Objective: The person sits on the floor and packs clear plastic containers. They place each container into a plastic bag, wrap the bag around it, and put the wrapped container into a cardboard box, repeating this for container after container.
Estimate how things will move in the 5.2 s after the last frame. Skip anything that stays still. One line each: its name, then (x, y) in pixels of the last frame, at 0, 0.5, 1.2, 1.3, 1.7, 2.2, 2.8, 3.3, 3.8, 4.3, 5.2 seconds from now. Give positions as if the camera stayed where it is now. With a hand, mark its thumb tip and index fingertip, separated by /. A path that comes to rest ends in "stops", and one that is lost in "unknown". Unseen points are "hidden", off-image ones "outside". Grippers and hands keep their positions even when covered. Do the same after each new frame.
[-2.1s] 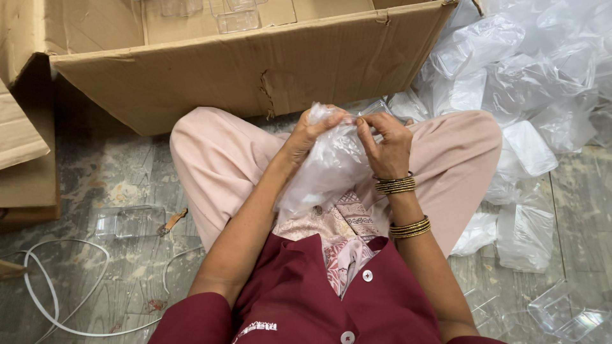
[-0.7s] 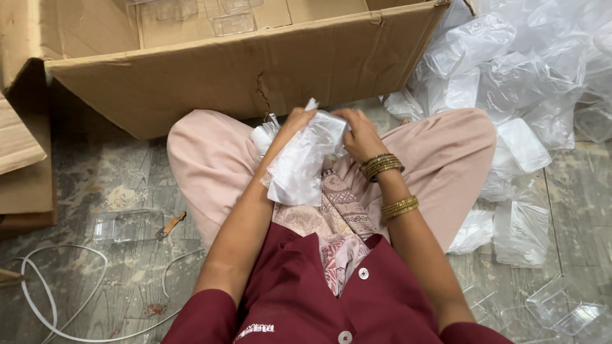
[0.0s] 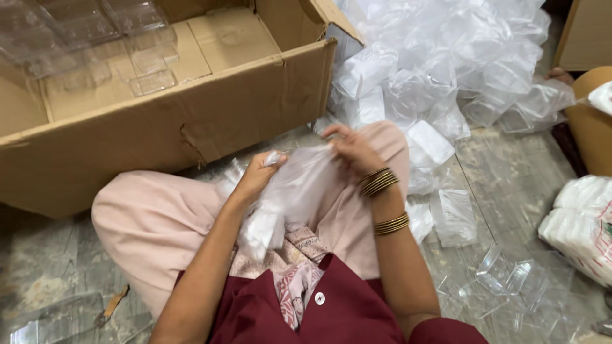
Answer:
bunch of thin translucent plastic bags: (263, 218) (192, 192) (190, 212) (188, 211) (208, 207) (221, 204) (224, 206) (213, 238) outside outside (219, 193)
translucent plastic bag: hidden hidden hidden hidden (220, 170) (235, 167) (241, 172) (233, 188) hidden hidden (234, 159)
clear plastic container: hidden hidden (219, 161) (221, 164) hidden hidden hidden hidden (253, 159) (253, 159) hidden
left hand: (288, 154)/(293, 160) (196, 159)/(203, 145) (188, 153)/(192, 162) (185, 154)/(192, 160) (224, 161)/(221, 164) (238, 155)/(239, 154) (235, 146)/(233, 154) (206, 201)/(211, 179) (90, 301)/(38, 315) (105, 296)/(45, 307) (216, 134)/(227, 133)

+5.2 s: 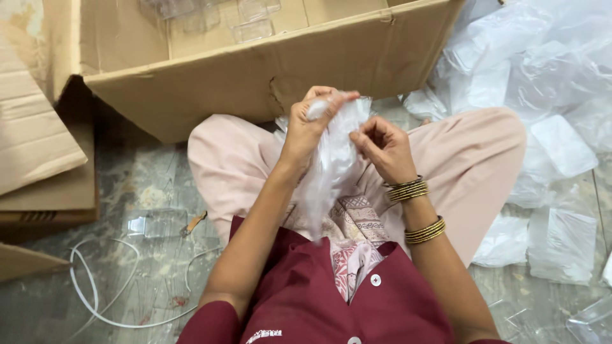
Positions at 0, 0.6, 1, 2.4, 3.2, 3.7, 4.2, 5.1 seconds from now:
bunch of thin translucent plastic bags: (325, 167) (322, 187) (320, 191) (310, 167) (308, 174) (300, 168) (325, 157) (320, 102)
translucent plastic bag: (346, 132) (350, 143) (349, 140) (332, 129) (333, 129) (338, 127) (524, 40) hidden
clear plastic container: hidden hidden hidden (338, 138) (336, 132) (342, 129) (526, 34) hidden
left hand: (337, 103)/(347, 102) (343, 126)/(343, 120) (339, 132)/(329, 136) (326, 115)/(327, 110) (319, 128)/(325, 112) (322, 98)/(324, 91) (316, 110)/(327, 101) (309, 61)/(303, 32)
right hand: (353, 141)/(359, 132) (357, 128)/(357, 131) (357, 131)/(357, 133) (343, 128)/(338, 110) (344, 122)/(345, 100) (343, 111)/(337, 101) (564, 51)/(558, 63) outside

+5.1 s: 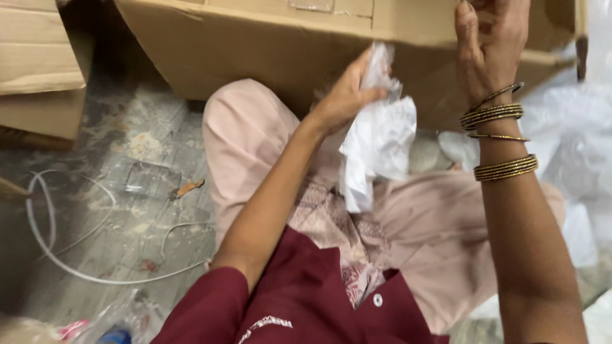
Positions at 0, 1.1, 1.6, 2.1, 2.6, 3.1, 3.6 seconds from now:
bunch of thin translucent plastic bags: (377, 139) (362, 124) (379, 136) (332, 172) (320, 168) (332, 166) (365, 167)
stack of clear plastic containers: hidden hidden hidden outside (403, 131) (383, 144) (394, 160)
left hand: (383, 93)/(388, 60) (399, 66)/(397, 61) (406, 78)/(409, 78) (340, 117)/(342, 120) (324, 120)/(328, 121) (340, 131)/(342, 133) (365, 129)/(366, 130)

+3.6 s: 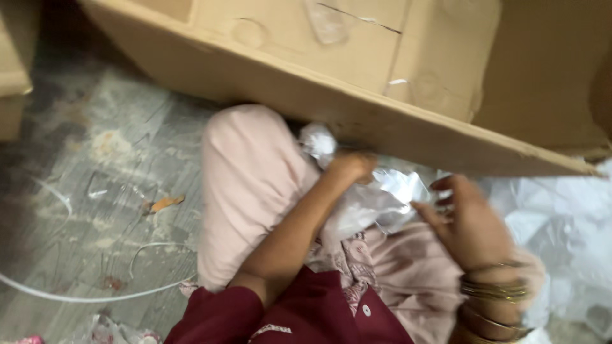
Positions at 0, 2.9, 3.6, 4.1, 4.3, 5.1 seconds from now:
bunch of thin translucent plastic bags: (359, 208) (342, 205) (326, 252) (295, 290) (294, 288) outside
stack of clear plastic containers: hidden (498, 104) (435, 234) (454, 327) (457, 336) (457, 336)
clear plastic container: hidden hidden (477, 219) (508, 296) (551, 338) outside
left hand: (366, 170)/(366, 170) (349, 173)/(351, 171) (352, 220)/(354, 206) (375, 254)/(381, 247) (369, 248)/(372, 245) outside
right hand: (411, 203)/(435, 188) (476, 168)/(543, 81) (398, 268)/(458, 255) (479, 332)/(594, 330) outside outside

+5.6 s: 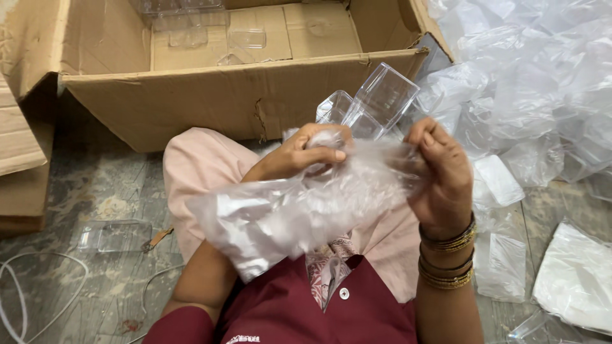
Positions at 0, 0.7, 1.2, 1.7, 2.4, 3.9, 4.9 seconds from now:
bunch of thin translucent plastic bags: (263, 218) (306, 159) (294, 116) (295, 172) (305, 201) (295, 217) (301, 219)
clear plastic container: (386, 94) (370, 98) (363, 87) (372, 151) hidden hidden hidden
translucent plastic bag: (363, 186) (363, 103) (354, 85) (360, 153) hidden hidden hidden
left hand: (337, 156)/(343, 154) (356, 81)/(354, 86) (352, 72)/(346, 82) (358, 124)/(357, 122) (302, 158)/(314, 139) (328, 168)/(330, 164) (323, 166)/(329, 158)
right hand: (428, 132)/(417, 132) (416, 97)/(402, 77) (393, 89)/(382, 68) (411, 145)/(406, 150) (397, 121)/(419, 91) (368, 167)/(365, 161) (330, 186)/(340, 174)

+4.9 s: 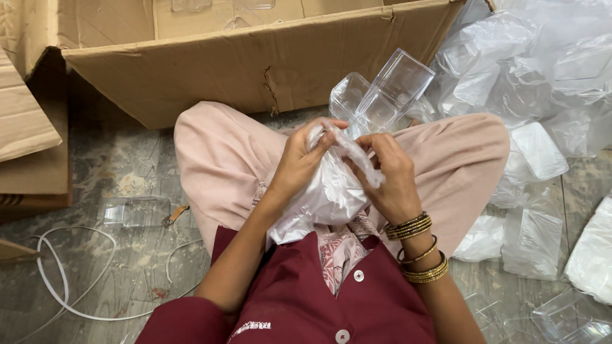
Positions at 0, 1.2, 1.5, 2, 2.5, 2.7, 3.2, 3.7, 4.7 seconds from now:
bunch of thin translucent plastic bags: (316, 196) (258, 166) (300, 182) (310, 204) (290, 206) (291, 206) (291, 211) (332, 124) (294, 158)
clear plastic container: (402, 82) (402, 82) (402, 82) (402, 82) (402, 82) (402, 82) (402, 82) (387, 90) outside
translucent plastic bag: (354, 161) (368, 156) (351, 175) (339, 201) (325, 198) (320, 197) (370, 203) (377, 100) outside
left hand: (340, 138)/(347, 129) (271, 100)/(287, 107) (344, 130)/(344, 131) (352, 146)/(352, 144) (351, 143)/(354, 144) (347, 147)/(349, 146) (347, 175)/(351, 175) (367, 64)/(363, 70) (312, 105)/(316, 114)
right hand: (348, 161)/(359, 147) (381, 148)/(370, 167) (353, 171)/(348, 164) (368, 152)/(368, 153) (381, 146)/(378, 145) (382, 145)/(377, 149) (445, 132)/(433, 141) (422, 96)/(410, 72) (611, 18)/outside

